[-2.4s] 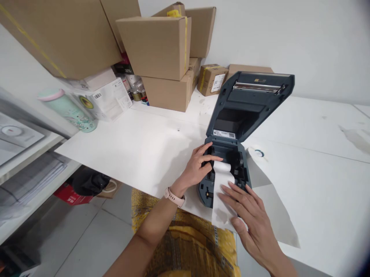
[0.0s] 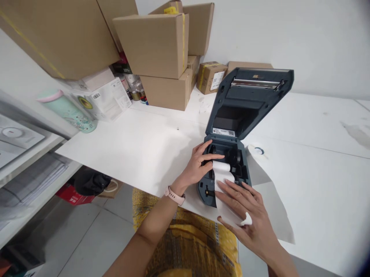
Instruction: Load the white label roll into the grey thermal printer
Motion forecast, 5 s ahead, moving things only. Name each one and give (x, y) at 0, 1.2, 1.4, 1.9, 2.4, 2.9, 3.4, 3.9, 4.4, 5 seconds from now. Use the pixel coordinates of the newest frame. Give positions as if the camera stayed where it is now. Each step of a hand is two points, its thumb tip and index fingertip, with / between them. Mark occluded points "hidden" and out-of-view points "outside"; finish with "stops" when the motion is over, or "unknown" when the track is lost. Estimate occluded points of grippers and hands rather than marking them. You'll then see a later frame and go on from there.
grey thermal printer: (232, 139) (232, 139) (231, 141) (229, 170) (230, 171) (229, 170) (230, 170) (230, 170) (230, 170) (236, 162)
left hand: (211, 162)/(224, 157) (224, 206)/(206, 164) (223, 210)/(196, 168) (225, 213)/(187, 172) (215, 188)/(199, 161) (217, 189)/(201, 160) (221, 213)/(219, 237) (232, 217)/(221, 238) (203, 203)/(199, 179) (203, 166)/(197, 144)
right hand: (223, 214)/(215, 191) (368, 77)/(335, 63) (331, 50)/(287, 61) (251, 208)/(243, 190) (240, 195)/(259, 176) (241, 194)/(253, 175) (250, 204)/(238, 186) (248, 204)/(233, 183) (237, 199)/(234, 185) (293, 176)/(299, 128)

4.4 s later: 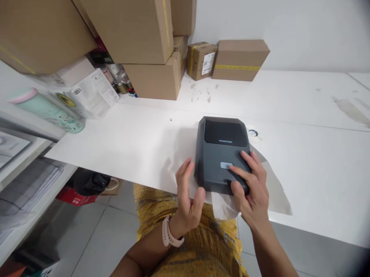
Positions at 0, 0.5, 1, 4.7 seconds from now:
grey thermal printer: (223, 155) (229, 146) (225, 126) (223, 127)
wide white label roll: (254, 138) (254, 138) (254, 138) (228, 139)
left hand: (199, 190)/(194, 167) (196, 154)/(188, 132) (206, 153)/(198, 136) (201, 150)/(199, 127)
right hand: (232, 182)/(229, 168) (285, 152)/(291, 100) (281, 15)/(263, 34) (223, 148)/(214, 128)

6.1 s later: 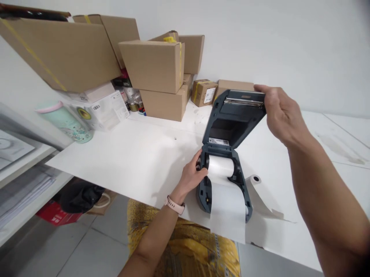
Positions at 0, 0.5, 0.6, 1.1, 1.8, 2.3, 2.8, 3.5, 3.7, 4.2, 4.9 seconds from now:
grey thermal printer: (227, 152) (233, 155) (235, 155) (237, 154) (233, 153) (232, 173) (229, 175) (225, 169) (227, 176) stops
left hand: (206, 168)/(203, 148) (207, 170)/(219, 181) (208, 175)/(220, 186) (238, 227)/(234, 186) (240, 246)/(236, 194) (225, 261)/(232, 250) (224, 186)/(202, 157) (222, 190)/(199, 160) (216, 202)/(193, 170) (228, 231)/(215, 254) (223, 229)/(207, 245)
right hand: (270, 91)/(254, 88) (278, 141)/(271, 114) (277, 140)/(271, 113) (274, 140)/(271, 114) (268, 142)/(272, 115) (253, 219)/(257, 201) (254, 191)/(245, 171) (229, 184)/(220, 165) (251, 181)/(244, 163) (257, 202)/(239, 184) (247, 202)/(229, 187)

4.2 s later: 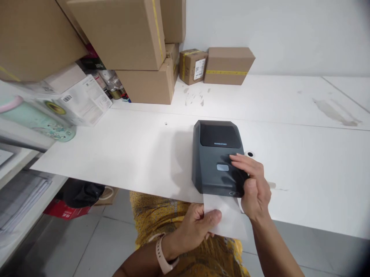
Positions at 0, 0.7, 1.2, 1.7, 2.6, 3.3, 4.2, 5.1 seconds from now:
grey thermal printer: (219, 158) (219, 158) (219, 158) (220, 159) (223, 157) (220, 130) (216, 131) (216, 131)
wide white label roll: (215, 147) (215, 147) (215, 147) (215, 147) (215, 147) (215, 147) (211, 146) (247, 131)
left hand: (222, 210)/(212, 230) (218, 208)/(204, 223) (200, 199)/(198, 211) (208, 189)/(189, 163) (194, 188)/(188, 160) (203, 154)/(194, 138) (194, 152)/(195, 145) (194, 152)/(196, 142)
right hand: (249, 180)/(231, 164) (240, 181)/(222, 168) (228, 176)/(222, 174) (234, 180)/(233, 165) (254, 192)/(254, 162) (266, 43)/(264, 34) (210, 154)/(203, 137) (247, 130)/(250, 120)

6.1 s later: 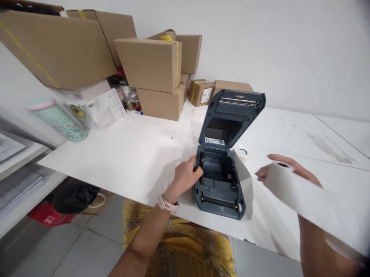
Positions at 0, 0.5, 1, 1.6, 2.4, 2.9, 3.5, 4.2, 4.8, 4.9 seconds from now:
grey thermal printer: (223, 154) (223, 154) (223, 154) (223, 154) (223, 154) (223, 154) (226, 174) (223, 173) stops
small white paper roll: (280, 175) (219, 171) (212, 171) (213, 171) (213, 172) (214, 172) hidden hidden hidden hidden
left hand: (198, 168)/(200, 158) (199, 168)/(198, 157) (201, 168)/(199, 157) (201, 167)/(198, 156) (205, 168)/(198, 155) (216, 208)/(195, 172) (208, 214)/(185, 177) (211, 192)/(195, 167) (195, 205)/(192, 201) (211, 221)/(213, 241)
right hand: (281, 170)/(257, 155) (211, 172)/(207, 165) (215, 199)/(209, 186) (212, 201)/(207, 190) (213, 203)/(207, 196) (290, 174)/(283, 151) (275, 206)/(248, 174) (238, 190)/(239, 170) (238, 191)/(231, 178) (239, 192)/(228, 182)

